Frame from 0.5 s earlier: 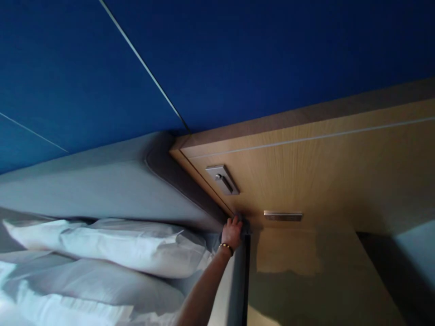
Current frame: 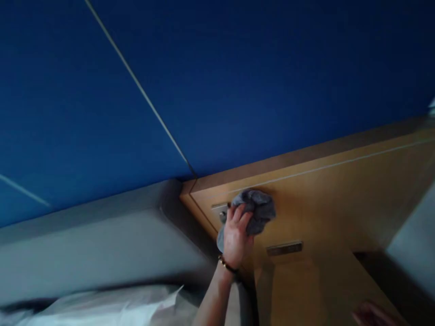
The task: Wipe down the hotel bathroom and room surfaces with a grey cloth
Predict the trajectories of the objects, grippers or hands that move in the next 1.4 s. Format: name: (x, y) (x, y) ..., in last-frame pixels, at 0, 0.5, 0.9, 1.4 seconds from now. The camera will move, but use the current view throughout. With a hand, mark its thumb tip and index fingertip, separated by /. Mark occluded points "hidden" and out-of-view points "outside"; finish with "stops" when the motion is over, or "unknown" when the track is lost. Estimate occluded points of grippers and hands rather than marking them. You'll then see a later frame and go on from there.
grey cloth: (250, 214) (213, 177) (320, 150) (408, 127)
white plug adapter: (432, 109) (432, 109) (411, 103) outside
left hand: (245, 224)/(251, 213) (224, 172)/(222, 170) (329, 155)/(328, 143) outside/(427, 122)

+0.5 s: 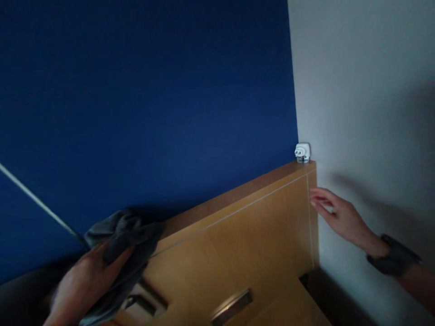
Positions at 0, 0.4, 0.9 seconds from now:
grey cloth: (122, 254) (242, 195) (296, 169)
white plug adapter: (302, 152) (293, 154) (301, 133)
left hand: (140, 242)/(141, 237) (249, 200)/(248, 188) (308, 173)/(304, 165)
right hand: (314, 203)/(310, 194) (296, 155)/(289, 156) (300, 137)/(300, 132)

